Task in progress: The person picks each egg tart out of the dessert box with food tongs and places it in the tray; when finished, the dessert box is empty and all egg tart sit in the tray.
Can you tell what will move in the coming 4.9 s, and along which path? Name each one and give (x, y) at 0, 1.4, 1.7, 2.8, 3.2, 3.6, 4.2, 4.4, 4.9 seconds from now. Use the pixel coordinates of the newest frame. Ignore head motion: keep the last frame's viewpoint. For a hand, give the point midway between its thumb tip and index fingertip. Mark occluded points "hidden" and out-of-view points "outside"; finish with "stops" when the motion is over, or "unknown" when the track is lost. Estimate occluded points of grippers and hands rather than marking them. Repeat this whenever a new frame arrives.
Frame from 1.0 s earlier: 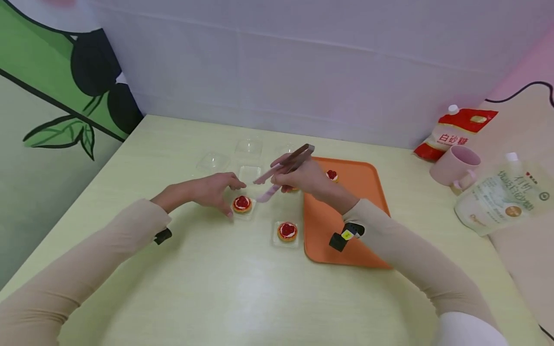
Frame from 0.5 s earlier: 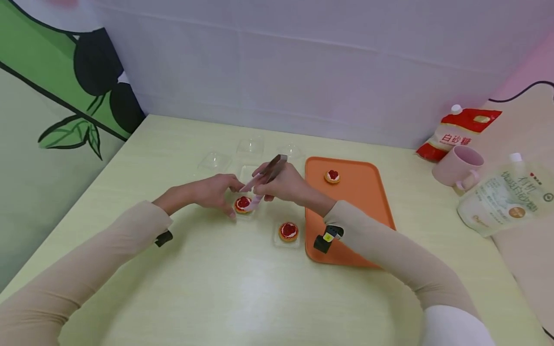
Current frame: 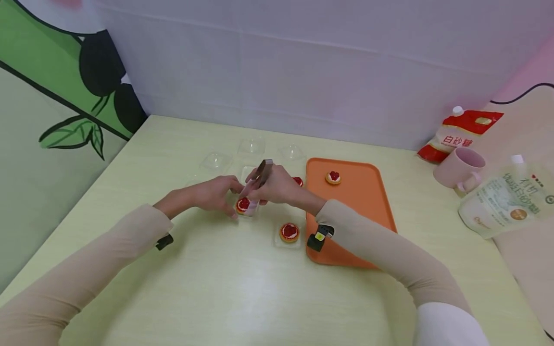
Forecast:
pink-tipped food tongs: (258, 179) (273, 165) (302, 153) (378, 160) (378, 163) (378, 163) (382, 161) (382, 160) (370, 168)
egg tart with red topping: (244, 205) (257, 188) (279, 174) (355, 174) (354, 177) stops
left hand: (236, 207) (236, 203) (236, 202) (234, 203) (233, 203) (233, 203) (235, 197) (241, 192) (271, 211)
right hand: (241, 191) (256, 175) (283, 159) (359, 162) (359, 164) (360, 164) (363, 160) (361, 158) (344, 168)

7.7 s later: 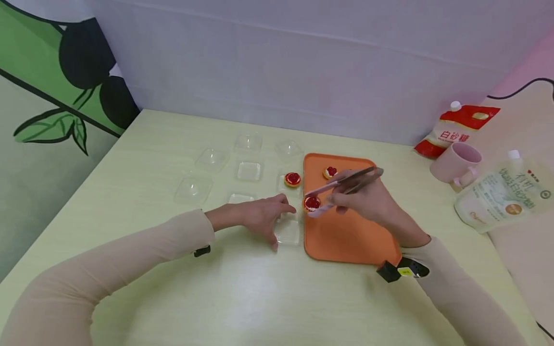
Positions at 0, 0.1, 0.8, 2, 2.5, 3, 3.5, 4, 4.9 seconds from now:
pink-tipped food tongs: (345, 185) (351, 181) (360, 173) (361, 170) (362, 164) (345, 156) (326, 157) (318, 159) (314, 159)
egg tart with red topping: (312, 204) (317, 198) (334, 190) stops
left hand: (280, 229) (280, 229) (280, 229) (280, 230) (283, 217) (282, 178) stops
right hand: (320, 192) (325, 187) (339, 175) (339, 173) (339, 165) (323, 160) (305, 161) (299, 165) (296, 165)

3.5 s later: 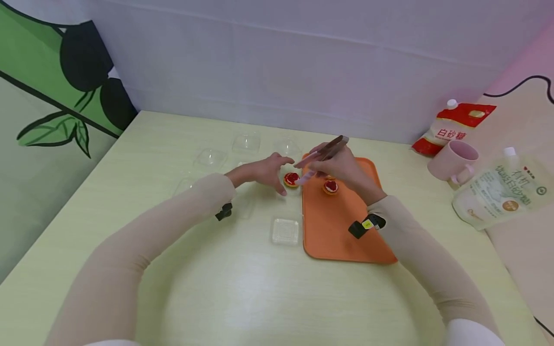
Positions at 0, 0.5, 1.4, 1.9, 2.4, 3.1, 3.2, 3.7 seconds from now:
pink-tipped food tongs: (322, 156) (314, 158) (310, 158) stops
right hand: (301, 161) (295, 164) (292, 165) (287, 164) (288, 169) stops

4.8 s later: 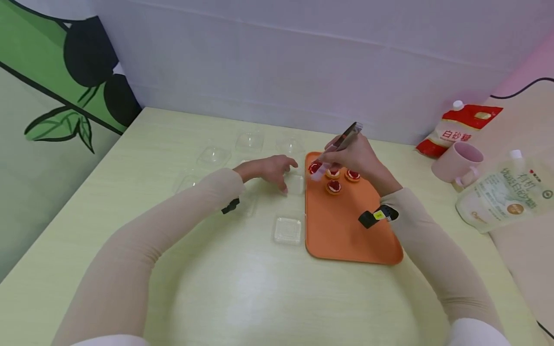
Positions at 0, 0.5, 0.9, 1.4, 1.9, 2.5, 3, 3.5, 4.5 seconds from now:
pink-tipped food tongs: (338, 147) (367, 151) (381, 161) (376, 169) (377, 169) (380, 167) (391, 160) (385, 155) (379, 141)
egg tart with red topping: (315, 168) (339, 170) (354, 179) (352, 187) stops
right hand: (316, 156) (341, 157) (357, 166) (353, 174) (353, 174) (358, 171) (363, 159) (362, 152) (369, 147)

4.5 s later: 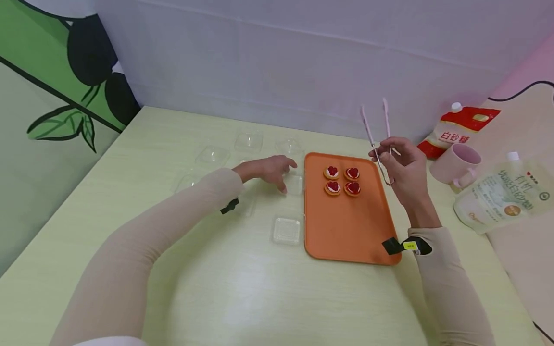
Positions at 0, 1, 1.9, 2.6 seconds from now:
pink-tipped food tongs: (380, 141) (400, 161) (413, 204) (413, 205)
right hand: (370, 148) (392, 152) (405, 195) (401, 198)

